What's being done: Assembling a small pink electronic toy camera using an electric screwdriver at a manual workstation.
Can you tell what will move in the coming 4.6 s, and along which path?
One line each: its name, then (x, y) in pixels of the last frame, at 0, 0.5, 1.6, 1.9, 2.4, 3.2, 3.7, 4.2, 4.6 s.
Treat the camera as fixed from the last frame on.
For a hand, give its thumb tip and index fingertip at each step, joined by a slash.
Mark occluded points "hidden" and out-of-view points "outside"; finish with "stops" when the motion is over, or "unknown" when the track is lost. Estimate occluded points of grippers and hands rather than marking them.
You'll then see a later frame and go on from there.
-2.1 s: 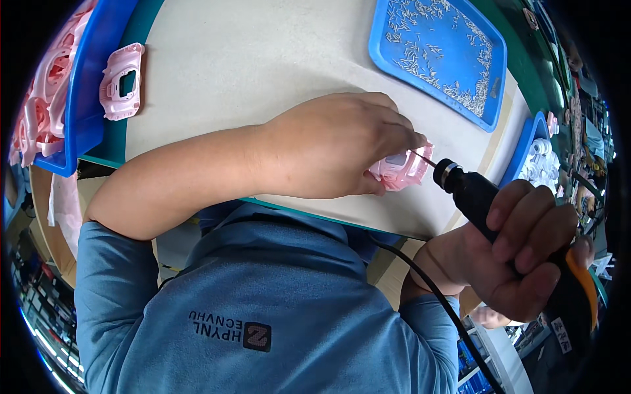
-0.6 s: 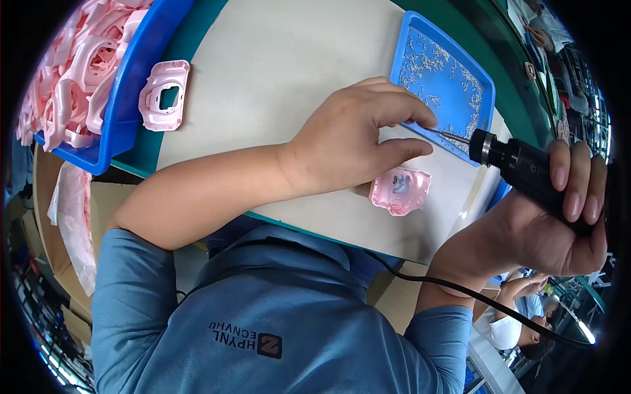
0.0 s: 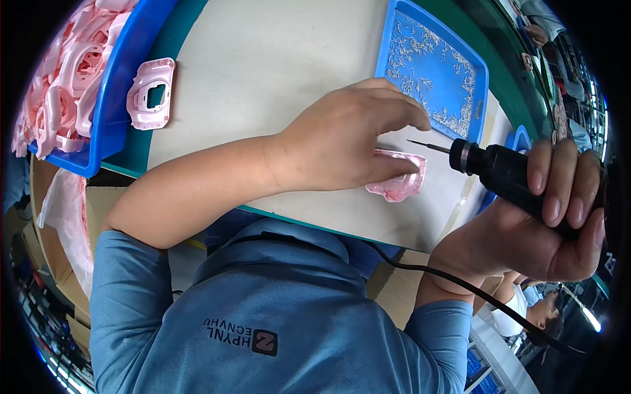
black and orange electric screwdriver: (527, 182) (497, 233) (527, 188) stops
pink camera shell with white lens: (398, 177) (405, 179) (414, 184) (488, 101) (508, 76) stops
pink camera shell: (151, 94) (151, 94) (151, 94) (151, 94) (151, 94) (151, 94) (158, 56) (213, 90) (324, 169)
white lens barrel: hidden hidden hidden hidden hidden hidden (452, 204) (378, 211) (383, 172)
left hand: (404, 160)/(419, 133) (386, 194)/(416, 154) (405, 205)/(416, 158) (408, 211)/(428, 145) (382, 218)/(406, 189) (322, 236)/(340, 218) (157, 104)/(180, 80) (194, 110)/(240, 62) (314, 197)/(348, 113)
right hand: (599, 229)/(589, 221) (532, 269)/(553, 219) (477, 237)/(496, 188) (511, 120)/(504, 92) (513, 63)/(515, 59) (513, 169)/(517, 157) (443, 223)/(453, 191) (383, 234)/(374, 196) (386, 206)/(394, 151)

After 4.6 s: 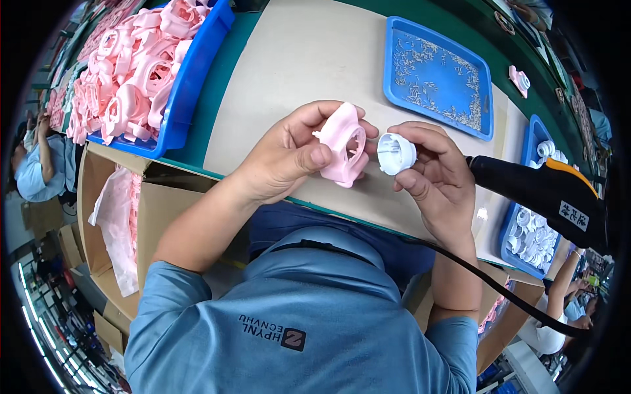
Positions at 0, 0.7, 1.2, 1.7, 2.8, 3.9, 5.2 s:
black and orange electric screwdriver: (537, 189) (537, 189) (537, 189) (550, 137) (518, 85) (505, 171) (494, 31)
pink camera shell: (342, 144) (357, 152) (373, 166) (419, 176) (410, 164) (424, 179) (423, 179)
white lens barrel: (395, 154) (388, 161) (390, 171) hidden (410, 160) (417, 172) (415, 169)
left hand: (330, 151)/(363, 111) (354, 196)/(377, 125) (374, 211)/(385, 135) (406, 205)/(431, 156) (419, 114)/(421, 94) (406, 197)/(430, 160) (404, 200)/(430, 164)
right hand: (399, 179)/(400, 134) (380, 184)/(396, 153) (393, 196)/(406, 185) (561, 126)/(567, 92) unknown

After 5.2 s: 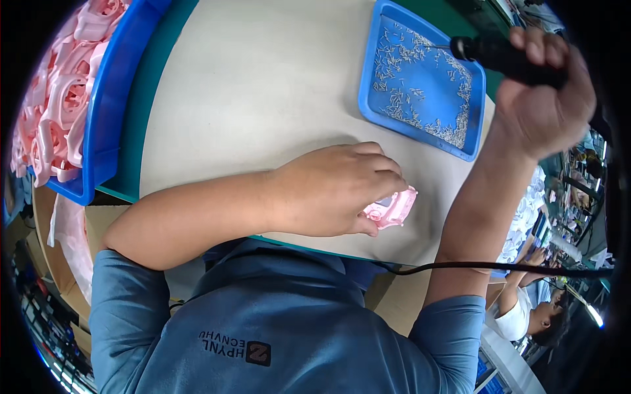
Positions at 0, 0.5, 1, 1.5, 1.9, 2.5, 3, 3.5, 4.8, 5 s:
black and orange electric screwdriver: (527, 61) (507, 36) (549, 174) (547, 192) (523, 223) (481, 256) (465, 262) (501, 323) (531, 267) (531, 267)
pink camera shell: (391, 208) (389, 207) (380, 203) (380, 203) (380, 203) (393, 209) (395, 208) (386, 201) (544, 153) (544, 153)
white lens barrel: (385, 201) (383, 200) (380, 198) (380, 198) (380, 198) (388, 201) (387, 201) (376, 195) (552, 159) (552, 159)
left hand: (367, 226)/(401, 189) (375, 227)/(404, 188) (394, 141)/(401, 130) (393, 149)/(393, 143) (395, 184)/(411, 153) (373, 220)/(402, 181) (383, 217)/(398, 189) (365, 216)/(390, 171) (374, 217)/(373, 191) (216, 73)/(210, 35)

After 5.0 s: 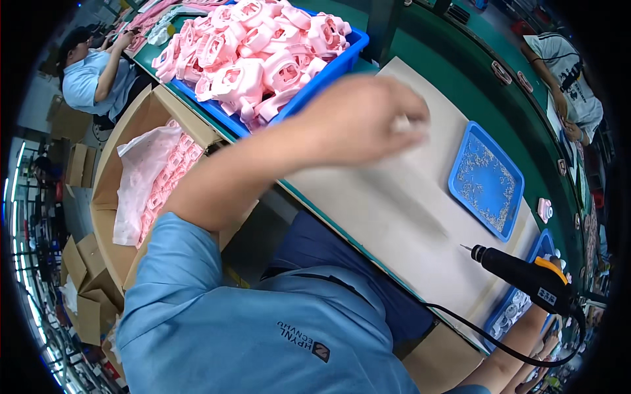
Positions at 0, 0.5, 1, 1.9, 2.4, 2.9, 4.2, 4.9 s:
black and orange electric screwdriver: (525, 278) (525, 278) (525, 278) (525, 278) (525, 278) (525, 278) (526, 171) (532, 204)
pink camera shell: hidden hidden outside (439, 227) (440, 227) (440, 237) (449, 246) (446, 243)
white lens barrel: hidden hidden (472, 276) (457, 235) (450, 241) (440, 247) hidden (443, 243)
left hand: (414, 131)/(415, 113) (286, 24)/(304, 12) (314, 18)/outside (438, 223)/(442, 213) (436, 226)/(449, 202) (431, 250)/(440, 223) (455, 249)/(462, 236) (464, 201)/(466, 193)
right hand: (548, 260)/(550, 260) (546, 273)/(548, 264) (467, 290)/(472, 265) (457, 251)/(465, 221) (444, 256)/(461, 238) (434, 261)/(446, 246) (543, 160)/(545, 146) (584, 220)/(583, 214)

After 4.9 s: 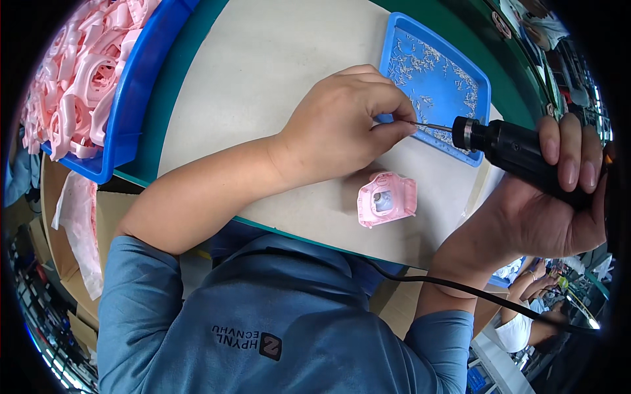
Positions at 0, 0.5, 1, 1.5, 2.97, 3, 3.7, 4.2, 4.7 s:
black and orange electric screwdriver: (532, 156) (520, 233) (481, 240) (476, 251) (536, 111) (542, 119) (542, 187) (548, 211) (545, 210)
pink camera shell: (386, 199) (401, 197) (401, 203) (401, 202) (388, 195) stops
left hand: (403, 130)/(404, 119) (390, 208)/(417, 159) (387, 218)/(405, 184) (385, 220)/(406, 194) (397, 175)/(409, 146) (398, 166)/(408, 139) (411, 145)/(416, 138) (416, 161)/(425, 154) (414, 171)/(425, 161)

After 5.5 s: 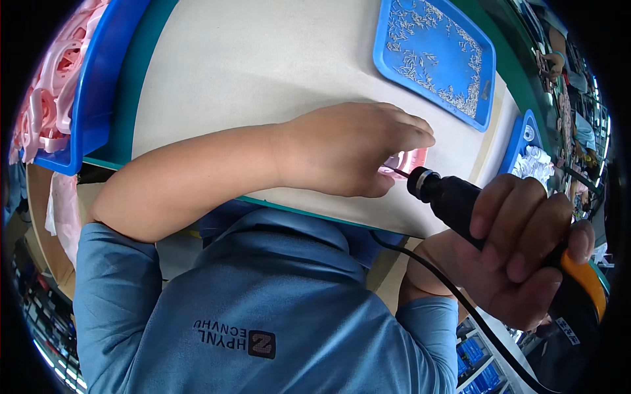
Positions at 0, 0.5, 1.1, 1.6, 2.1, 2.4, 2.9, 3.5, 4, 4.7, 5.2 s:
black and orange electric screwdriver: (498, 229) (484, 234) (532, 285) (568, 193) stops
pink camera shell: (406, 163) (407, 163) (394, 163) (519, 91) (576, 124) stops
white lens barrel: (390, 164) (392, 165) (378, 163) (537, 104) (583, 127) stops
pink camera shell: hidden hidden hidden hidden hidden hidden hidden hidden (208, 1) (351, 134) (367, 133)
white lens barrel: hidden hidden hidden hidden hidden hidden hidden (484, 157) (417, 180) (410, 158) (386, 161)
left hand: (383, 172)/(427, 138) (379, 172)/(423, 141) (366, 169)/(414, 125) (422, 204)/(450, 119) (385, 212)/(433, 176) (380, 220)/(421, 196) unknown
right hand: (544, 305)/(581, 238) (515, 301)/(554, 249) (560, 330)/(594, 279) (537, 94)/(521, 68) (544, 83)/(544, 77) (533, 148)/(539, 141) (532, 150)/(538, 145) (491, 159)/(491, 143) (417, 201)/(417, 159) (404, 199)/(409, 130) (377, 185)/(397, 144)

